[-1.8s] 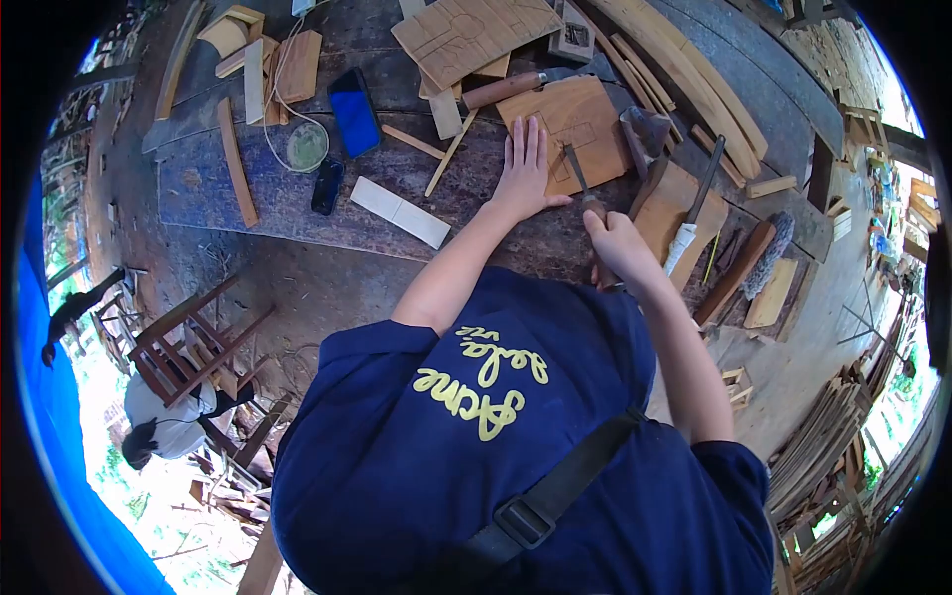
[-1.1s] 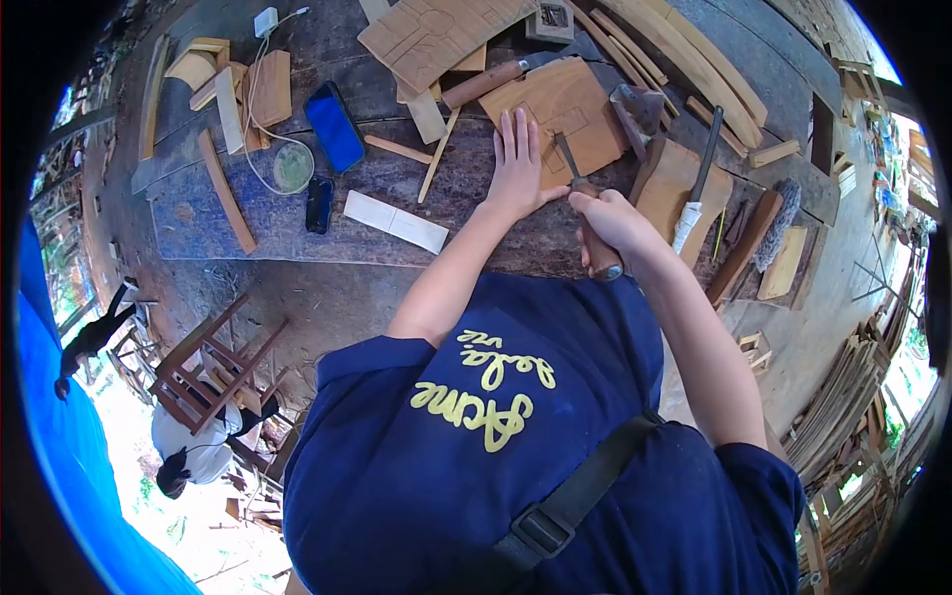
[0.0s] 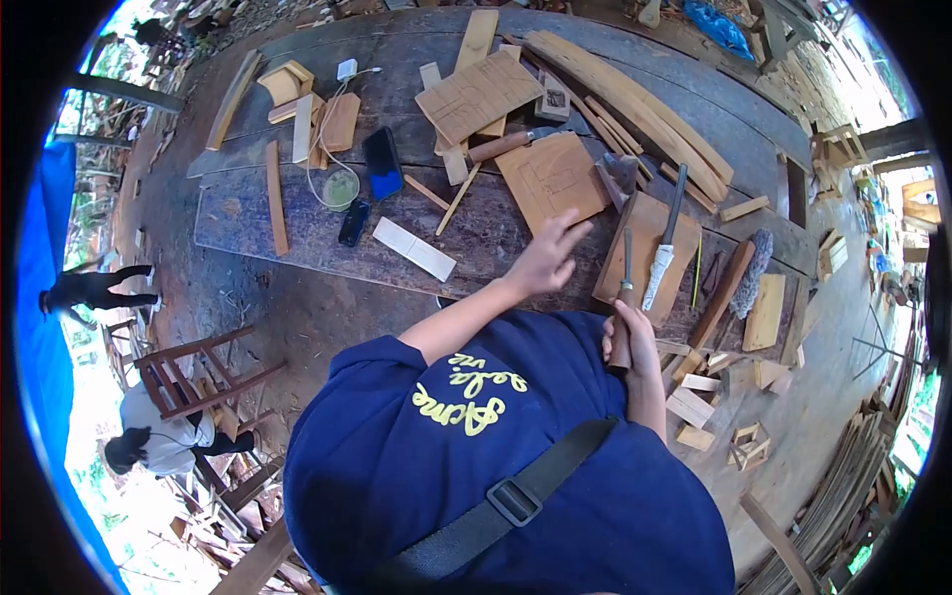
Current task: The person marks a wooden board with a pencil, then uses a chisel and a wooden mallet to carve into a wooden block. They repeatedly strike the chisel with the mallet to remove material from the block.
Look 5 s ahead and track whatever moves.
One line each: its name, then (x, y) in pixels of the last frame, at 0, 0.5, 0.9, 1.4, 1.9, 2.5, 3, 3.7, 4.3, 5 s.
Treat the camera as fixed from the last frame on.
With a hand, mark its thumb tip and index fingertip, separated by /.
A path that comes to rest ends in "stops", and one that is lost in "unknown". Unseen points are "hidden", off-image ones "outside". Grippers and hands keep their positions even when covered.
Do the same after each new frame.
narrow chisel with dark wooden handle: (625, 297) (583, 257) (580, 245) (578, 235) (582, 225) (577, 234) (570, 233) (537, 178) (552, 173) (566, 173)
long wooden mallet stick: (721, 295) (721, 295) (721, 295) (721, 295) (721, 295) (721, 295) (721, 295) (727, 286) (730, 261) (602, 182)
left hand: (573, 263)/(586, 225) (582, 259)/(595, 237) (567, 249)/(581, 216) (543, 247)/(535, 211) (540, 248)/(536, 211) (558, 243)/(565, 200) (585, 255)/(602, 225) (567, 180)/(568, 180) (577, 177)/(580, 177) (587, 175)/(590, 173)
right hand: (618, 300)/(612, 305) (590, 247)/(575, 259) (585, 243)/(573, 253) (584, 234)/(572, 244) (590, 215)/(581, 225) (576, 217)/(566, 224) (589, 221)/(569, 219) (696, 322)/(719, 329) (705, 292)/(709, 291) (645, 264)/(665, 227)

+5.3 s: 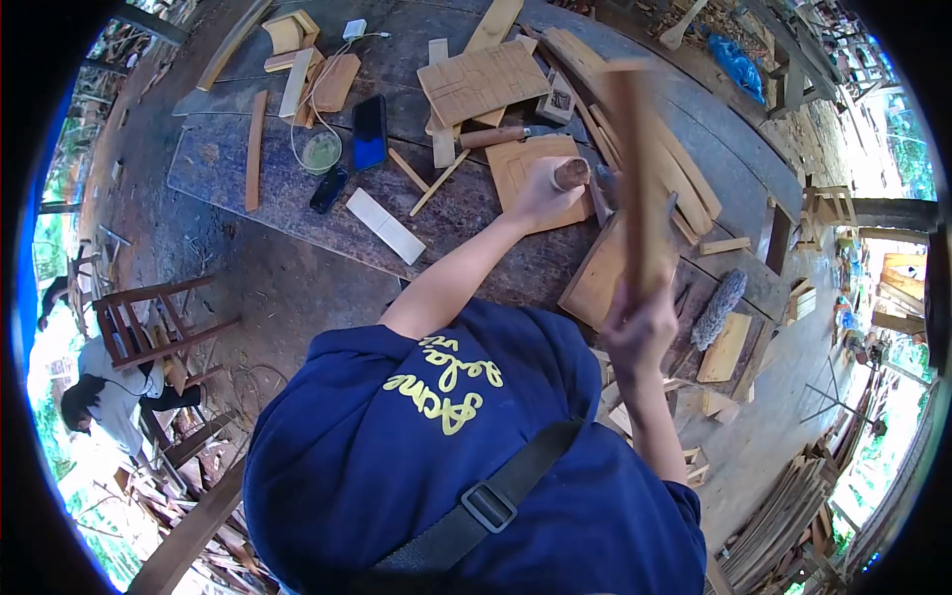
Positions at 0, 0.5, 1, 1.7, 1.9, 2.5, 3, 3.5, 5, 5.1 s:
narrow chisel with dark wooden handle: (565, 176) (563, 178) (563, 180) (571, 178) (576, 176) (572, 176) (572, 178) (584, 196) (601, 210) (601, 210)
long wooden mallet stick: (641, 190) (596, 196) (591, 204) (695, 184) (711, 208) (597, 197) (596, 193) (568, 73) (644, 82) (657, 92)
large black smartphone: (369, 132) (369, 132) (369, 132) (369, 132) (369, 132) (369, 132) (369, 132) (369, 132) (346, 91) (343, 82)
left hand: (581, 188)/(583, 184) (585, 184)/(586, 183) (582, 184)/(584, 184) (583, 187)/(583, 186) (584, 186)/(584, 185) (586, 186)/(586, 185) (583, 186)/(587, 182) (586, 194)/(585, 183) (356, 104)/(327, 94) (353, 94)/(323, 86)
right hand: (622, 288)/(657, 255) (631, 289)/(663, 258) (610, 286)/(632, 260) (651, 282)/(666, 269) (646, 280)/(671, 250) (627, 270)/(649, 235) (620, 267)/(641, 234) (584, 153)/(609, 146) (604, 130)/(617, 141) (615, 137)/(630, 148)

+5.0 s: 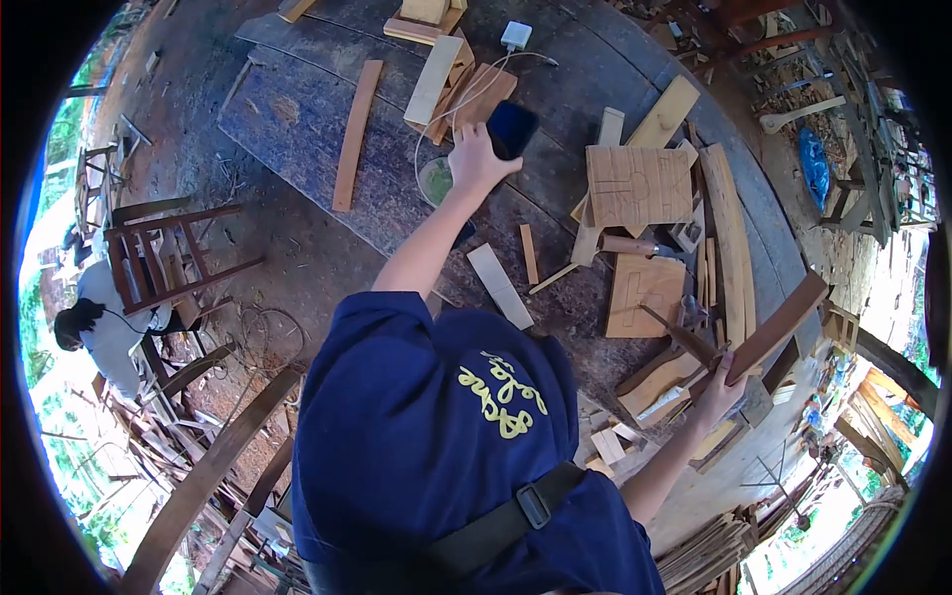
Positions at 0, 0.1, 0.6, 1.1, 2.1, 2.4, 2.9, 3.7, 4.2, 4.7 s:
narrow chisel with dark wooden handle: (678, 333) (678, 333) (678, 333) (678, 333) (660, 326) (667, 327) (666, 323) (676, 319) stops
long wooden mallet stick: (773, 330) (775, 335) (776, 352) (761, 374) (689, 418) (702, 428) (691, 412) (739, 491) (721, 503) (717, 483)
large black smartphone: (506, 134) (504, 118) (484, 84) (473, 102) stops
left hand: (518, 162)/(482, 127) (516, 145)/(478, 112) (507, 116)/(477, 87) (659, 405)/(686, 375) (678, 380)/(680, 375) (680, 383)/(685, 378) (685, 380)/(690, 374) stops
right hand: (730, 352)/(731, 354) (732, 355)/(733, 356) (732, 369)/(738, 373) (718, 382)/(721, 382) (662, 446)/(681, 439) (669, 450)/(687, 445) (664, 438)/(677, 434) (688, 474)/(694, 469) (676, 471)/(686, 464) (665, 457)/(675, 453)

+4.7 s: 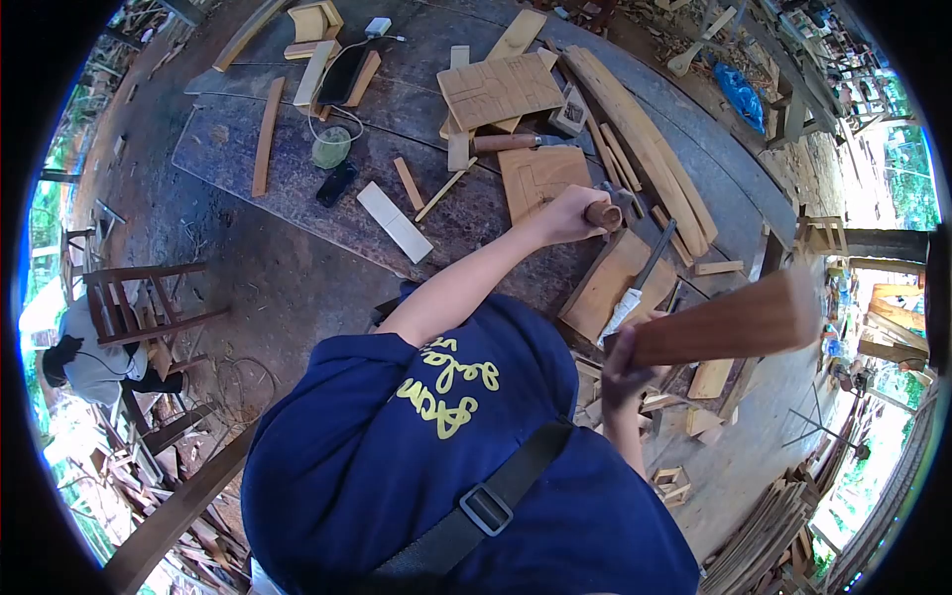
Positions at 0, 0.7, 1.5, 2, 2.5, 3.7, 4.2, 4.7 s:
narrow chisel with dark wooden handle: (595, 213) (595, 215) (594, 212) (593, 216) (590, 220) (578, 201) (567, 195) (566, 215)
long wooden mallet stick: (714, 327) (617, 251) (618, 255) (621, 252) (683, 297) (672, 304) stops
left hand: (608, 229)/(605, 217) (613, 235)/(608, 220) (611, 234)/(607, 217) (608, 232)/(608, 221) (601, 235)/(601, 223) (534, 223)/(525, 163) (537, 239)/(527, 166) (537, 239)/(529, 167)
right hand: (617, 324)/(631, 315) (602, 316)/(620, 311) (603, 318)/(616, 315) (602, 314)/(613, 315) (654, 320)/(657, 335) (596, 218)/(606, 215) (576, 216)/(587, 210) (574, 239)/(584, 220)

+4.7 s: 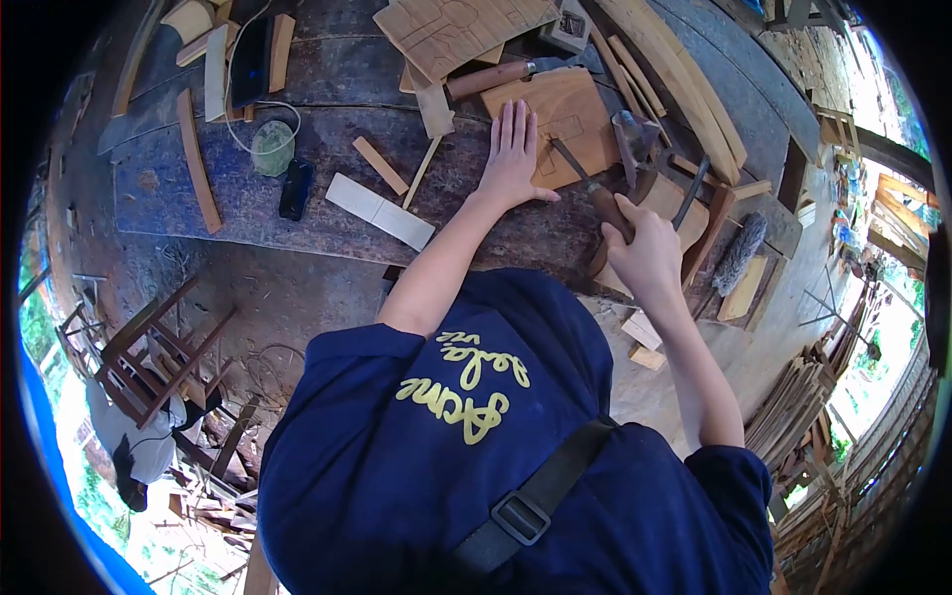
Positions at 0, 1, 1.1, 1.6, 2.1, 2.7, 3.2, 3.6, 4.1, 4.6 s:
narrow chisel with dark wooden handle: (598, 193) (599, 185) (600, 190) (680, 228) (622, 252) (600, 275) (593, 264) (602, 252) (607, 262) (602, 246)
square wooden board with pencil marks: (553, 129) (553, 129) (553, 129) (553, 129) (558, 140) (555, 173) stops
right hand: (613, 227)/(621, 196) (613, 212)/(623, 197) (610, 216)/(618, 205) (691, 263)/(672, 258) (615, 288)/(635, 261) (606, 312)/(618, 279) (596, 303)/(607, 268) (612, 288)/(615, 258) (624, 292)/(611, 271) (605, 285)/(620, 254)

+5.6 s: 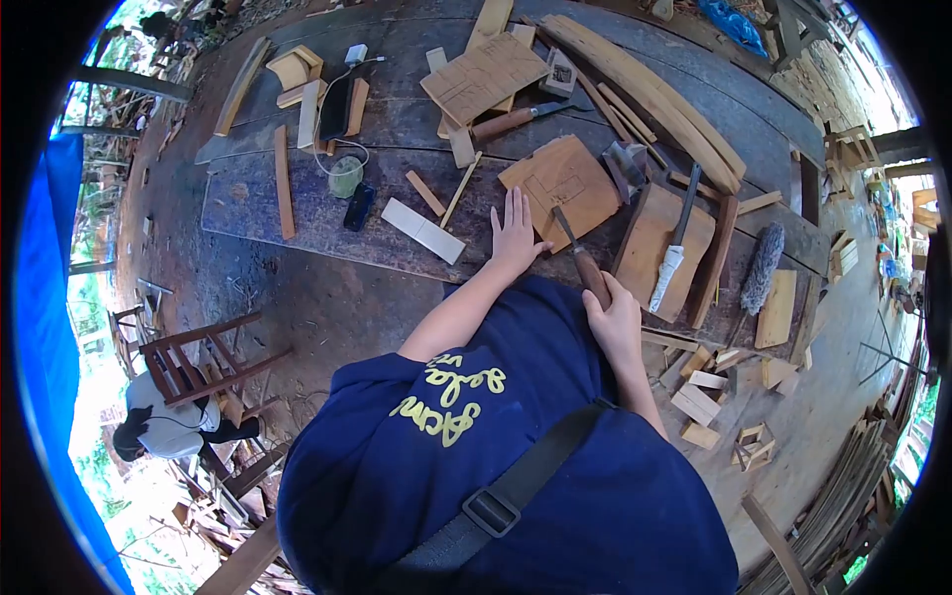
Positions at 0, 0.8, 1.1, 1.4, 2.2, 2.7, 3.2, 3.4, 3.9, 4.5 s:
narrow chisel with dark wooden handle: (582, 257) (583, 254) (583, 245) (584, 242) (584, 231) (587, 227) (578, 205) (578, 199) (579, 191) (590, 194)
long wooden mallet stick: (714, 262) (714, 262) (714, 262) (714, 262) (714, 262) (714, 262) (714, 257) (717, 254) (636, 211) (712, 176)
right hand: (589, 293)/(601, 272) (589, 285)/(600, 269) (593, 276)/(601, 266) (594, 274)/(602, 266) (598, 224)/(609, 215) (627, 184)/(643, 165) (689, 304)/(715, 300) (696, 297)/(711, 297) (656, 295)/(680, 269) (669, 298)/(698, 269)

